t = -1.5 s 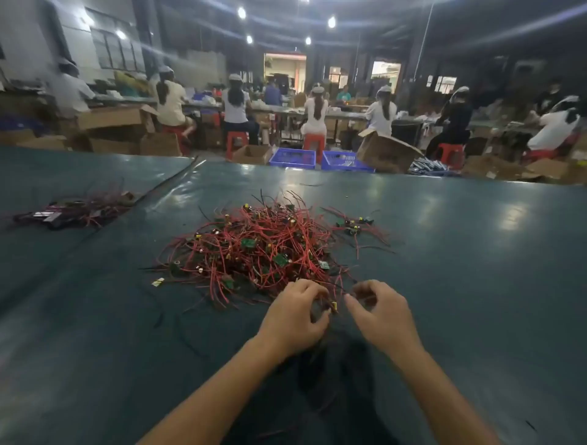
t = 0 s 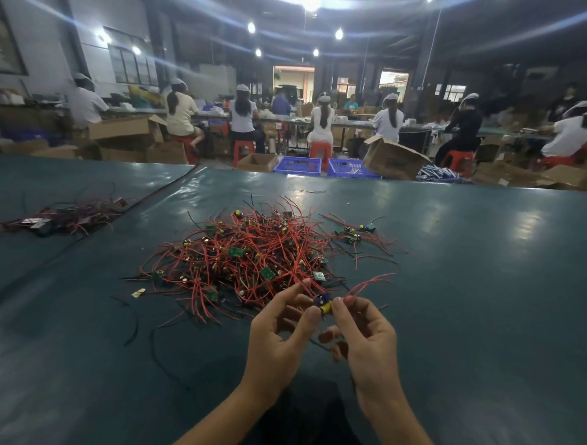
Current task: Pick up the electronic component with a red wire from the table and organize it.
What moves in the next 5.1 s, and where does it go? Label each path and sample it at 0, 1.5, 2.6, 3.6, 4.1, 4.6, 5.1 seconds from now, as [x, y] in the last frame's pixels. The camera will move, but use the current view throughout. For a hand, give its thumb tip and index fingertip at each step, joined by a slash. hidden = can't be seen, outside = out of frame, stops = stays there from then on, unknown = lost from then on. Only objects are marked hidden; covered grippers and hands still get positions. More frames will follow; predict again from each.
small circuit board with red and black wires: [323, 304] [303, 312] [302, 307] [277, 291] [314, 345] [316, 297] [314, 303]
left hand: [316, 306]/[313, 280] [319, 309]/[319, 321] [308, 298]/[316, 315] [269, 278]/[277, 288] [326, 321]/[336, 343] [310, 326]/[328, 311] [319, 306]/[326, 305]
right hand: [331, 304]/[330, 307] [316, 308]/[315, 305] [364, 301]/[370, 291] [389, 291]/[364, 286] [317, 301]/[295, 315] [338, 299]/[323, 292] [325, 300]/[310, 306]

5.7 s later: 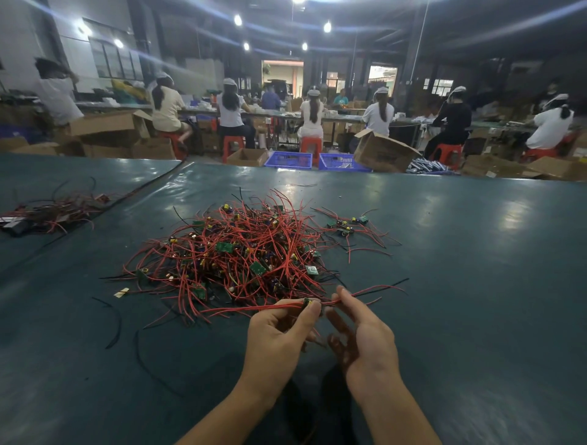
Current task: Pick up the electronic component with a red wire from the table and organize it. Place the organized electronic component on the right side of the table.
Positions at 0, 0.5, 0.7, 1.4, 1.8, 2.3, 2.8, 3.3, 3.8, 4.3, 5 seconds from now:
small circuit board with red and black wires: [311, 303] [313, 303] [310, 301] [312, 304] [410, 282] [429, 285] [411, 311] [414, 317] stops
small circuit board with red and black wires: hidden hidden hidden hidden hidden hidden hidden hidden [265, 291] [302, 307] [326, 294]
left hand: [321, 305]/[323, 311] [320, 306]/[324, 311] [318, 306]/[322, 310] [318, 311]/[318, 286] [310, 328]/[312, 314] [309, 327]/[312, 322] [305, 325]/[309, 322] [258, 288]/[260, 255] [272, 294]/[264, 286] [297, 318]/[301, 298] [242, 285]/[248, 264]
right hand: [332, 292]/[327, 291] [370, 297]/[369, 284] [367, 284]/[359, 281] [312, 298]/[301, 311] [410, 276]/[403, 272] [419, 272]/[433, 271] [404, 308]/[410, 295] [349, 301]/[354, 284] [325, 309]/[328, 290] [305, 303]/[295, 309] [337, 288]/[334, 295]

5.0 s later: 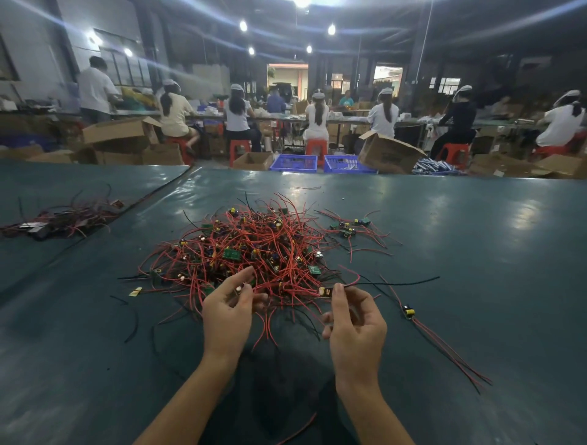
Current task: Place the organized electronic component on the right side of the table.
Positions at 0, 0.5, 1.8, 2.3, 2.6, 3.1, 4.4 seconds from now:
small circuit board with red and black wires: [326, 292] [341, 295] [298, 312] [278, 296] [282, 295] [270, 279] [293, 306]
left hand: [248, 284]/[254, 264] [266, 284]/[272, 280] [313, 306]/[309, 331] [292, 290]/[295, 314] [295, 289]/[298, 309] [266, 270]/[287, 295] [305, 298]/[304, 321]
right hand: [335, 286]/[333, 293] [352, 291]/[353, 293] [342, 296]/[341, 289] [342, 293]/[340, 280] [350, 293]/[348, 276] [348, 278]/[315, 290] [315, 297]/[312, 291]

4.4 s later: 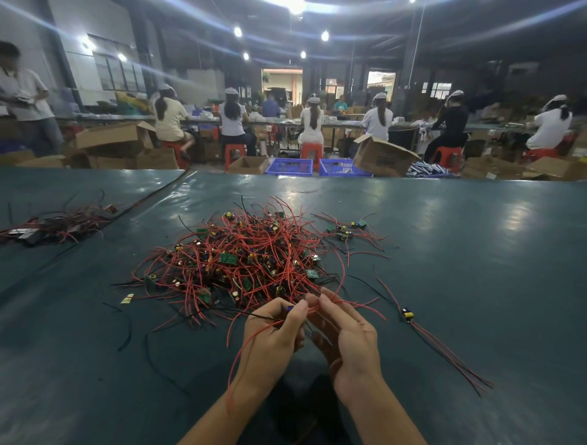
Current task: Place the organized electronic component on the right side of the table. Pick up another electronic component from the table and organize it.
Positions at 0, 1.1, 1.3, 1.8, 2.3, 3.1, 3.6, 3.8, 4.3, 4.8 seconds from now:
small circuit board with red and black wires: [292, 310] [280, 299] [293, 306] [344, 295] [369, 302] [410, 314] stops
small circuit board with red and black wires: hidden hidden hidden hidden hidden hidden [289, 290] [281, 288] [302, 299] [304, 309]
left hand: [304, 302]/[302, 325] [293, 292]/[289, 314] [302, 298]/[304, 323] [286, 292]/[289, 283] [279, 306]/[285, 297] [308, 347]/[313, 350] [282, 289]/[300, 298] [275, 286]/[285, 284] [303, 304]/[304, 299] [312, 310]/[313, 308]
right hand: [313, 301]/[310, 295] [333, 286]/[321, 296] [302, 298]/[286, 314] [352, 284]/[332, 295] [388, 302]/[390, 301] [314, 301]/[309, 301] [304, 309]/[298, 294] [313, 301]/[313, 294] [315, 294]/[307, 295] [315, 301]/[309, 298]

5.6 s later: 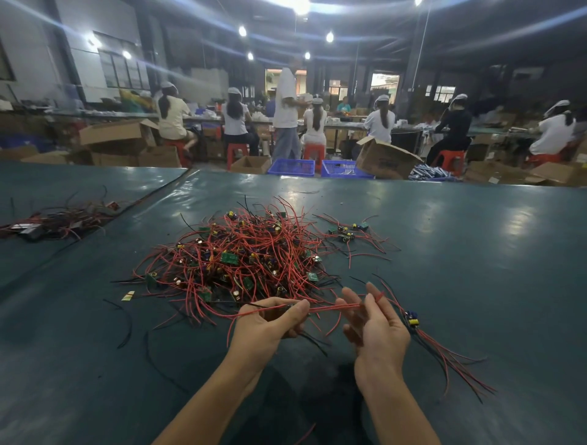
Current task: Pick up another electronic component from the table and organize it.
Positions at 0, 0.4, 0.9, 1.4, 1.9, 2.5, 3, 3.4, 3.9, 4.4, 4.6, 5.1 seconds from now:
small circuit board with red and black wires: [299, 307] [295, 304] [297, 307] [304, 318] [291, 310] [288, 310] [291, 308] [290, 308] [335, 305] [399, 291] [397, 297] [393, 314]
left hand: [310, 306]/[310, 310] [303, 301]/[305, 301] [296, 293]/[311, 284] [304, 309]/[308, 292] [313, 306]/[323, 311] [302, 304]/[302, 329] [309, 305]/[311, 327] [311, 304]/[307, 314] [313, 322]/[310, 284] [304, 320]/[308, 305] [301, 319]/[306, 308] [295, 319]/[295, 322]
right hand: [363, 295]/[361, 284] [369, 295]/[369, 284] [326, 288]/[299, 306] [308, 304]/[302, 313] [309, 302]/[295, 304] [329, 295]/[318, 289] [362, 286]/[347, 279] [307, 298]/[292, 313] [334, 292]/[334, 287] [395, 287]/[402, 290] [356, 286]/[366, 284] [278, 262]/[285, 261]

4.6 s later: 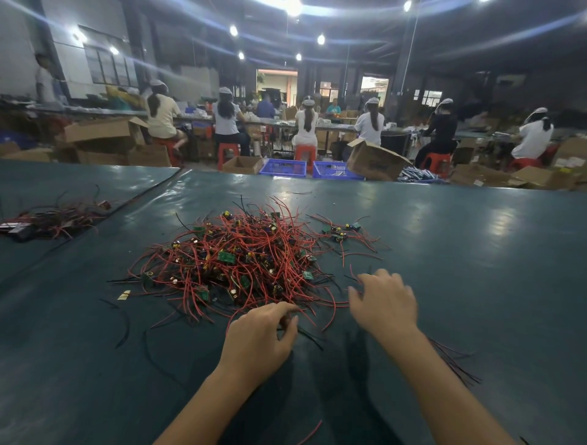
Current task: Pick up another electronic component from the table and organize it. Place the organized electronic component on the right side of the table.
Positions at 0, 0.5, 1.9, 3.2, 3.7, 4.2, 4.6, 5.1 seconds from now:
small circuit board with red and black wires: [391, 294] [387, 309] stops
small circuit board with red and black wires: hidden hidden [280, 291] [300, 310] [301, 316] [277, 290] [272, 281] [282, 281]
left hand: [300, 316]/[303, 305] [294, 316]/[293, 319] [278, 283]/[288, 281] [309, 306]/[308, 307] [316, 312]/[314, 319] [289, 293]/[291, 294] [277, 284]/[283, 276] [280, 283]/[295, 279]
right hand: [351, 284]/[361, 282] [275, 261]/[282, 260] [333, 283]/[323, 306] [299, 299]/[298, 301] [349, 286]/[349, 290] [345, 285]/[347, 290] [388, 273]/[351, 275] [321, 285]/[298, 291]

